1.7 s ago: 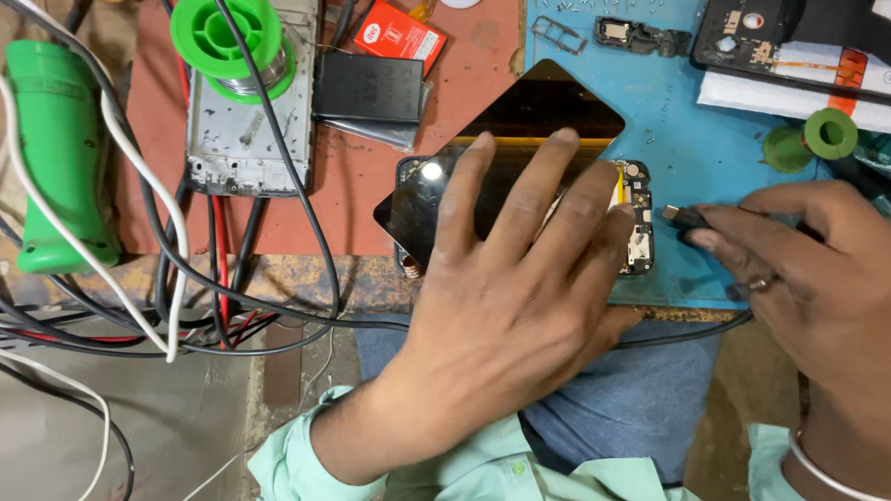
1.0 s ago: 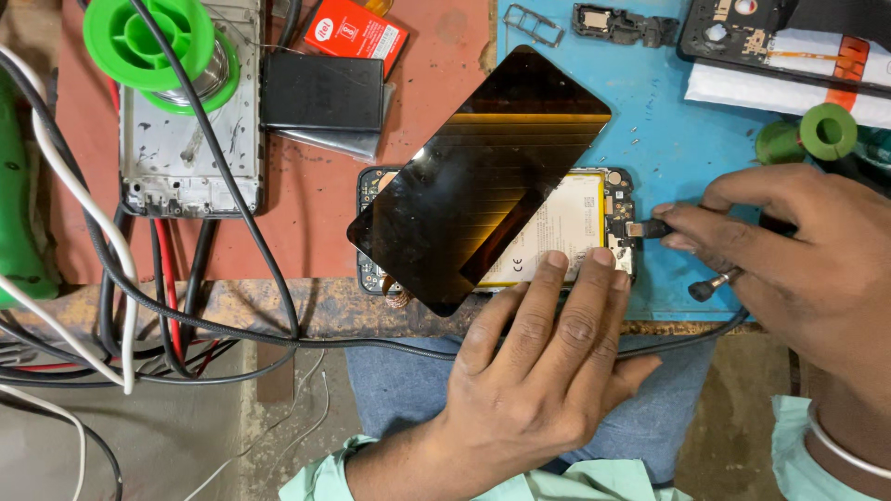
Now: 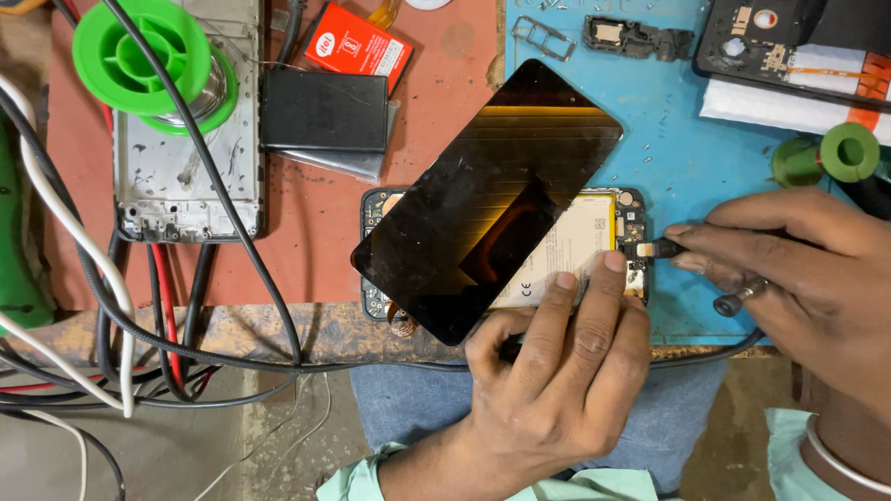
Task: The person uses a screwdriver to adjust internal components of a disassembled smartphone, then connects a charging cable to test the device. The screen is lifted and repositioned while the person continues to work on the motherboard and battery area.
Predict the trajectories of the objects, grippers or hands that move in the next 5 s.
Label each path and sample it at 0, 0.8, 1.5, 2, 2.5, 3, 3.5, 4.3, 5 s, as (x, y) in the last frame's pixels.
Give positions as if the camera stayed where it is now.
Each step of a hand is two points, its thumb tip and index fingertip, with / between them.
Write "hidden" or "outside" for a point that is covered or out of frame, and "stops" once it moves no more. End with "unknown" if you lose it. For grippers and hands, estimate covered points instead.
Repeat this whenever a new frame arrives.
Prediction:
black phone display panel: (487, 200) (487, 200) (487, 200) (491, 214) (524, 203) (587, 209) (582, 227) (600, 263) (604, 264)
black charging cable: (703, 358) (718, 374) (724, 376) (703, 380) stops
small screwdriver with green grip: (749, 292) (780, 286) (806, 277) (801, 278) (808, 278) (848, 269) (859, 299) stops
left hand: (623, 315)/(629, 301) (634, 336)/(635, 314) (652, 367)/(648, 331) (526, 292)/(400, 176) (511, 292)/(432, 225) (526, 342)/(461, 309) (538, 351)/(461, 276) (457, 307)/(414, 274) (463, 308)/(422, 276)
right hand: (705, 278)/(685, 231) (704, 271)/(699, 227) (700, 274)/(710, 224) (697, 262)/(710, 212) (703, 259)/(722, 208) (755, 222)/(770, 158) (756, 238)/(782, 158) (730, 230)/(772, 219) (731, 236)/(784, 229)

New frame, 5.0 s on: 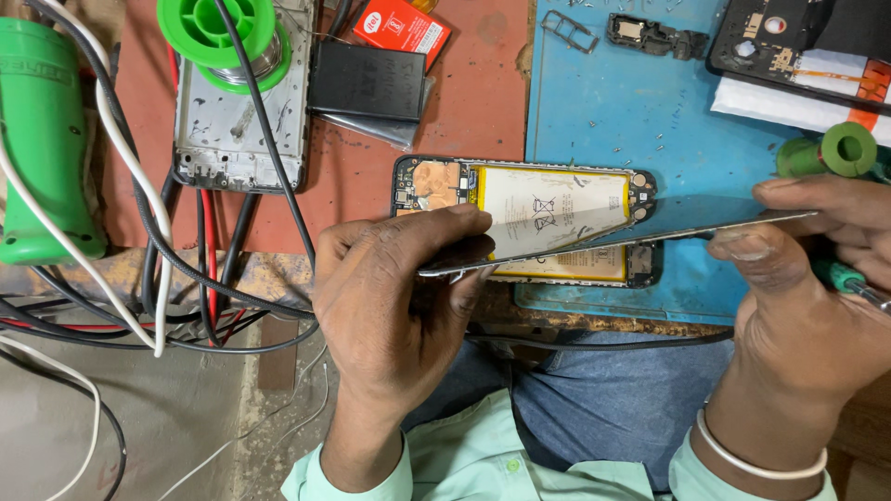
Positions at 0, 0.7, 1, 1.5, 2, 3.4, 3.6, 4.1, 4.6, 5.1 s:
black phone display panel: (615, 234) (631, 198) (644, 216) (650, 212) (649, 211) (640, 199) (646, 183) (659, 175) (769, 176) (777, 192)
small screwdriver with green grip: (844, 278) (869, 288) (859, 290) (867, 287) (859, 285) (857, 265) (859, 260) hidden hidden hidden
left hand: (490, 259)/(461, 219) (567, 327)/(460, 176) (553, 302)/(454, 168) (549, 299)/(476, 191) (538, 289)/(436, 201) (467, 280)/(404, 188) (523, 306)/(391, 165) (515, 296)/(420, 162) (536, 307)/(422, 179) (535, 335)/(467, 236)
right hand: (730, 218)/(777, 213) (797, 233)/(817, 215) (778, 225)/(805, 185) (801, 218)/(819, 177) (796, 216)/(807, 175) (787, 191)/(788, 176) (799, 192)/(791, 167) (820, 192)/(794, 163) outside/(851, 315) outside/(866, 332)

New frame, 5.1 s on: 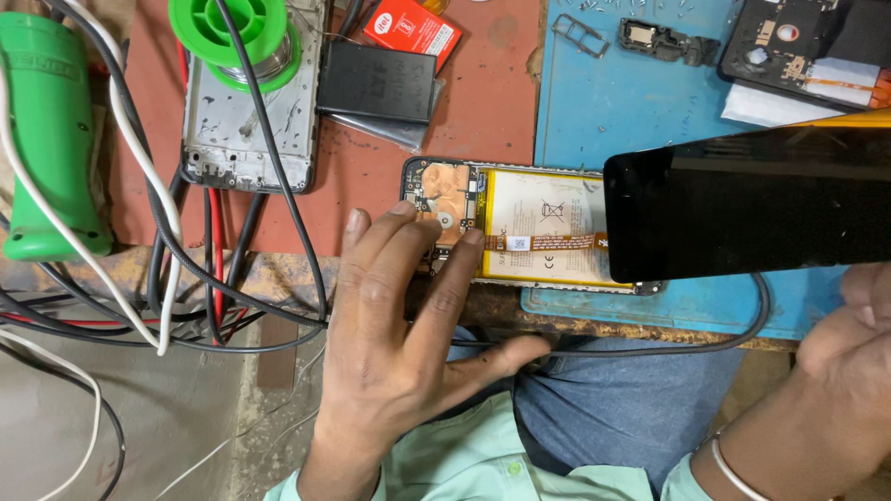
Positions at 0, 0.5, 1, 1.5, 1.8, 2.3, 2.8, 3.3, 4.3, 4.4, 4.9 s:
black phone display panel: (787, 198) (770, 210) (763, 213) (763, 218) (761, 219) (759, 224) (750, 221) (759, 217) (764, 207) stops
left hand: (537, 341)/(469, 241) (514, 334)/(472, 241) (501, 314)/(473, 236) (500, 311)/(469, 239) (506, 324)/(472, 241) (501, 331)/(474, 241) (504, 316)/(474, 243) (516, 296)/(478, 236) (523, 309)/(484, 241) stops
right hand: outside/(875, 342) outside/(864, 343) outside/(860, 337) outside/(865, 340) outside/(868, 336) outside/(857, 337) outside/(843, 330) outside/(842, 258) outside outside outside

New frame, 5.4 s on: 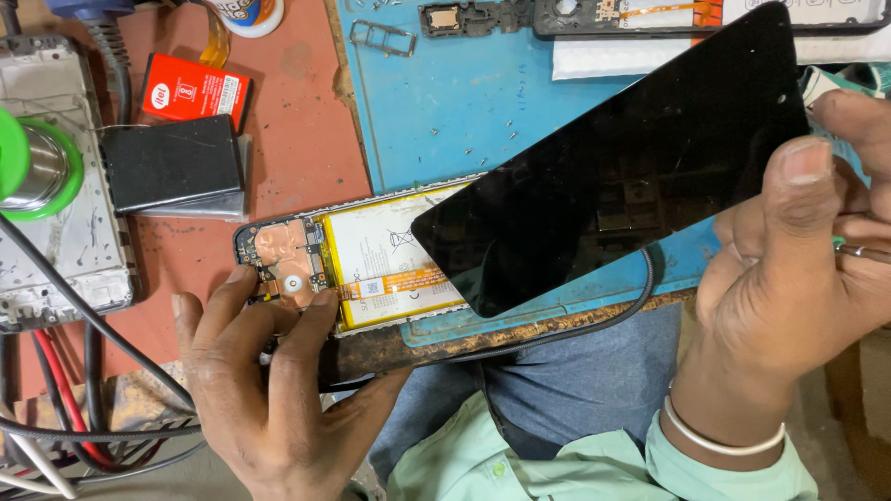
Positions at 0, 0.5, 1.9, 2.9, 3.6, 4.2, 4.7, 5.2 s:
black phone display panel: (618, 164) (620, 166) (653, 165) (663, 158) stops
right hand: (796, 153)/(809, 127) (791, 152)/(791, 128) (822, 169)/(750, 237) (845, 205)/(769, 270) (821, 192)/(763, 263) (824, 197)/(770, 271) (829, 201)/(767, 269) (824, 194)/(762, 263)

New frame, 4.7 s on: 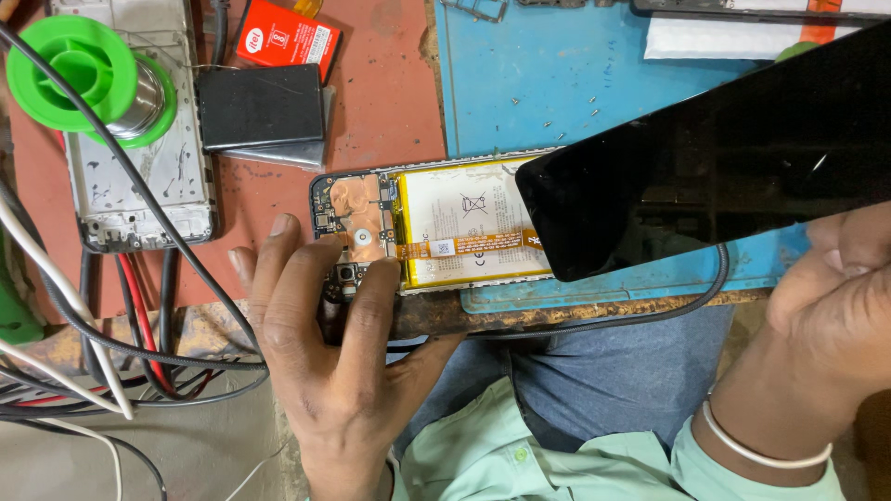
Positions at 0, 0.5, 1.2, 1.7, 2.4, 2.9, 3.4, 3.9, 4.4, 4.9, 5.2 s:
black phone display panel: (732, 159) (732, 157) (728, 160) (728, 159) (728, 158) (726, 158) (725, 155) (732, 148) (731, 147) (730, 157) (711, 166)
right hand: outside/(840, 286) outside/(834, 279) outside/(838, 280) outside/(833, 279) outside/(836, 280) outside/(828, 276) outside/(829, 274) outside/(840, 276) outside/(834, 273) outside/(833, 264) outside/(831, 202)

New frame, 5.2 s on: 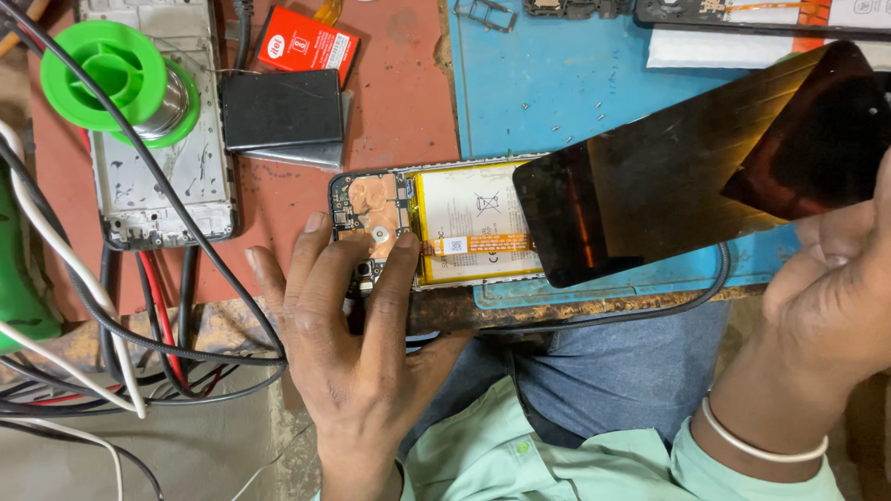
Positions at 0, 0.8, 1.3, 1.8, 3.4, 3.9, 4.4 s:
black phone display panel: (710, 167) (720, 165) (720, 157) (709, 160) hidden (610, 183) (610, 183)
small screwdriver with green grip: hidden hidden hidden hidden hidden (351, 132) (290, 153)
left hand: (461, 315)/(407, 242) (472, 303)/(409, 242) (466, 299)/(410, 247) (469, 304)/(409, 244) (470, 307)/(397, 266) (423, 295)/(377, 273) (401, 290)/(363, 274)
right hand: (887, 187)/(824, 201) (882, 217)/(826, 269) (863, 219)/(831, 270) (871, 199)/(833, 261) unknown

